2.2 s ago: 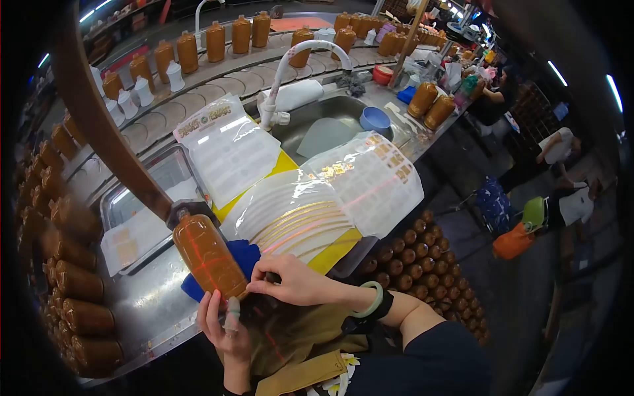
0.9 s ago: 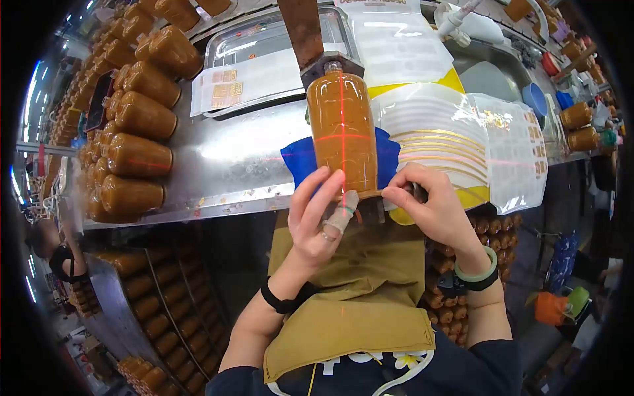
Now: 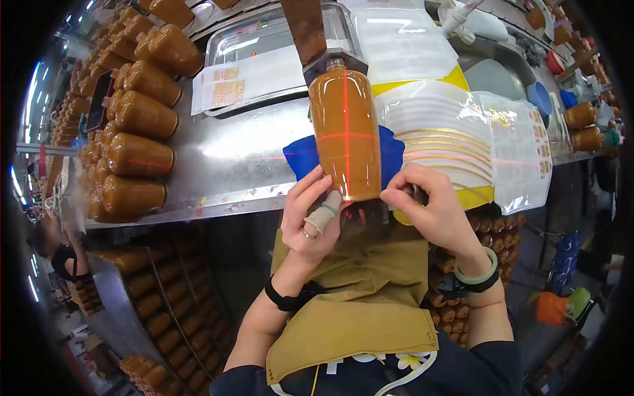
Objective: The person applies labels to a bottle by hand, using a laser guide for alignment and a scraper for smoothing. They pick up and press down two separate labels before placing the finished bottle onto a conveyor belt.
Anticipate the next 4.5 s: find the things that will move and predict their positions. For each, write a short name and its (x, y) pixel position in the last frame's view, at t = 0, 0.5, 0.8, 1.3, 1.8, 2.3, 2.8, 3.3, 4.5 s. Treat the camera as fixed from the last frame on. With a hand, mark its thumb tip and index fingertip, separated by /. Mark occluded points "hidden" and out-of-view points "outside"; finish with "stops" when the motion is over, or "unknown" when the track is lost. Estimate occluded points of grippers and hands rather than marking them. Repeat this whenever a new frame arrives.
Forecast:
dark green scraper card: (418, 194) (417, 193) (419, 193) (415, 193) (413, 191) (410, 191) (405, 183) (410, 182) (432, 168)
left hand: (342, 190)/(335, 192) (348, 189)/(350, 181) (335, 194)/(336, 188) (337, 191)/(331, 186) (336, 189)/(335, 188) (353, 194)/(352, 193) (336, 192)/(341, 186) (344, 194)/(351, 189) (349, 191)/(319, 144)
right hand: (386, 196)/(391, 195) (386, 194)/(392, 197) (387, 197)/(393, 194) (382, 197)/(388, 194) (380, 194)/(388, 193) (379, 195)/(387, 191) (372, 187)/(385, 182) (383, 180)/(382, 177) (437, 152)/(433, 140)

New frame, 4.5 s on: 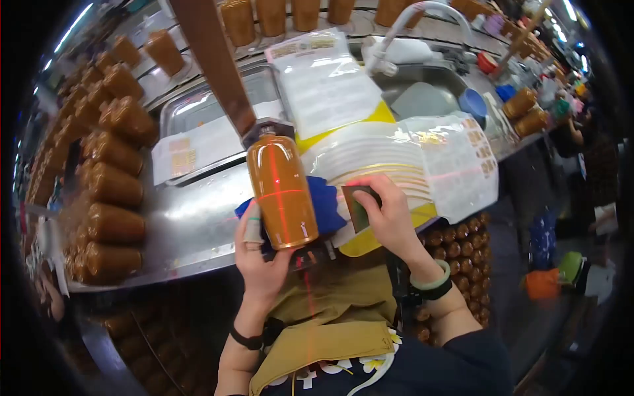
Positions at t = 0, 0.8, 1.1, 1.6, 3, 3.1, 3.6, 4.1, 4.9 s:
dark green scraper card: (360, 205) (436, 114) (423, 106) (393, 87) (303, 138) (303, 137) (318, 167) stops
gold character label with red logo: hidden hidden (407, 120) (375, 94) (280, 177) stops
left hand: (293, 238)/(259, 204) (305, 233)/(261, 199) (298, 233)/(262, 198) (305, 235)/(264, 195) (283, 191)/(259, 162) (284, 191)/(259, 161) (264, 171)/(255, 154) unknown
right hand: (361, 190)/(356, 180) (428, 121)/(429, 104) (412, 117)/(418, 113) (380, 90)/(383, 84) (271, 148)/(279, 139) (271, 148)/(278, 139) (290, 168)/(293, 140) (285, 174)/(293, 140) (284, 175)/(292, 141)

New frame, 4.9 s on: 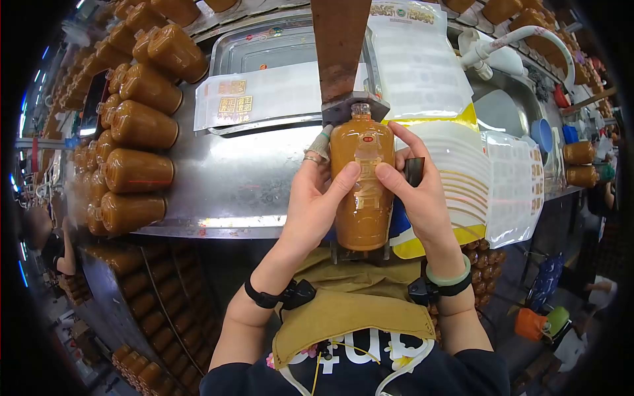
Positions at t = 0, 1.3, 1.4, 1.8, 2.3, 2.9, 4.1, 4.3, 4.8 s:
dark green scraper card: (414, 171) (414, 170) (414, 170) (411, 162) (364, 155) (414, 116) (371, 204) (429, 131) (364, 176)
left hand: (357, 165)/(336, 128) (355, 164)/(334, 130) (356, 162)/(336, 129) (362, 168)/(337, 129) (374, 180)/(342, 132) (374, 138)/(340, 112) (337, 138)/(337, 120) (363, 133)/(350, 120) (316, 142)/(325, 128)
right hand: (375, 171)/(388, 129) (378, 171)/(387, 129) (378, 168)/(387, 128) (386, 162)/(394, 125) (386, 150)/(371, 133) (419, 111)/(419, 82) (392, 206)/(380, 198) (430, 139)/(431, 110) (376, 205)/(361, 209)

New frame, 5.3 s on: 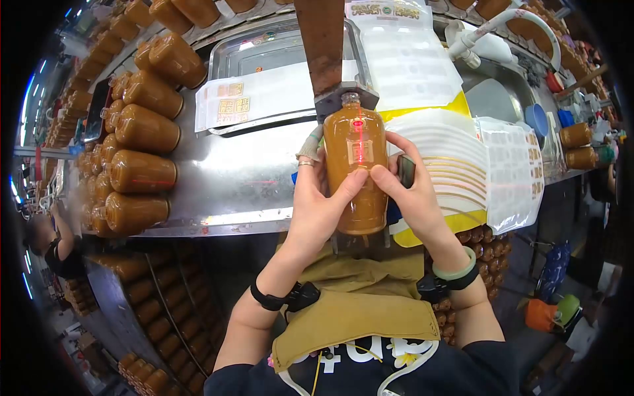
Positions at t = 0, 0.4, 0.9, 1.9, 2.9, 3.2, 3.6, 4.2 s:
dark green scraper card: (405, 170) (405, 170) (410, 170) (408, 186) (405, 172) (405, 172) (406, 171) (372, 170)
left hand: (365, 170)/(327, 125) (358, 180)/(325, 127) (355, 195)/(324, 127) (351, 184)/(353, 170) (361, 168)/(328, 127) (355, 174)/(328, 127) (351, 170)/(328, 130) (305, 151)/(330, 131)
right hand: (371, 173)/(381, 134) (373, 174)/(382, 135) (383, 167)/(383, 135) (386, 189)/(375, 170) (372, 173)/(387, 168) (372, 173)/(387, 167) (371, 178)/(387, 165) (380, 204)/(367, 198)

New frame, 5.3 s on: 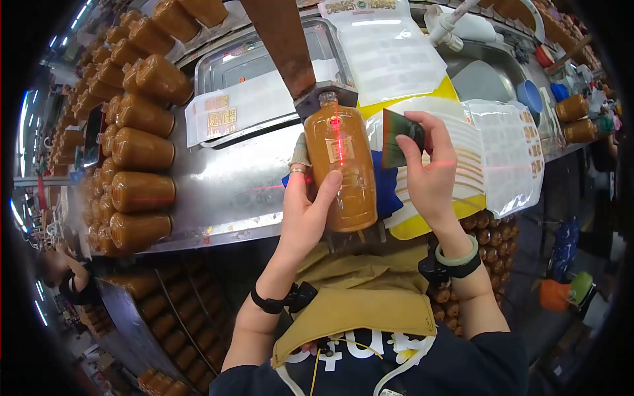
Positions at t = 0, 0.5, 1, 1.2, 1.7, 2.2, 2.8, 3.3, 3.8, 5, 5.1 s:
dark green scraper card: (401, 138) (402, 138) (402, 134) (401, 132) (400, 119) (384, 94) (363, 66) (386, 84) hidden (424, 77) (403, 58)
left hand: (335, 169)/(323, 142) (330, 179)/(318, 144) (352, 230)/(348, 180) (350, 244)/(354, 188) (350, 234)/(350, 174) (263, 186)/(250, 115) (296, 205)/(300, 128) (349, 187)/(338, 132) (245, 173)/(276, 133) (352, 204)/(313, 151) (351, 202)/(314, 154)
right hand: (400, 140)/(407, 119) (400, 138)/(412, 113) (402, 135)/(411, 108) (398, 131)/(407, 105) (400, 123)/(409, 87) (314, 182)/(313, 170) (371, 69)/(365, 54) (391, 81)/(389, 61) (329, 224)/(308, 210) (392, 80)/(404, 65) (383, 63)/(385, 48)

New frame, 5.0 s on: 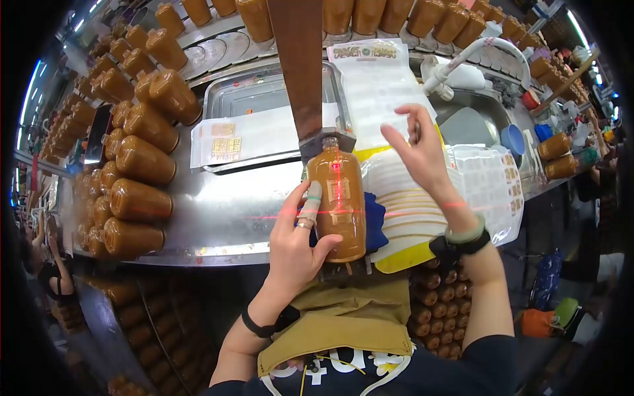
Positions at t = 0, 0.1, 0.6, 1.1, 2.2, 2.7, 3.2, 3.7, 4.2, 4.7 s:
dark green scraper card: (416, 129) (398, 109) hidden hidden hidden (446, 202) (399, 233) (392, 227) stops
gold label with green emblem: (365, 51) (365, 51) (365, 54) (382, 83) (435, 115) (382, 193) (345, 241) stops
left hand: (345, 237)/(315, 189) (345, 236)/(316, 191) (346, 233)/(314, 191) (343, 236)/(314, 192) (296, 221)/(298, 170) (357, 165)/(378, 174) (317, 243)/(315, 220) (316, 236)/(307, 214) (317, 234)/(308, 210) (317, 234)/(308, 209)
right hand: (388, 131)/(399, 117) (380, 113)/(383, 98) (386, 79)/(382, 55) (400, 114)/(400, 100) (440, 99)/(443, 114) (403, 167)/(400, 189) (370, 237)/(380, 239) (367, 227)/(367, 227) stops

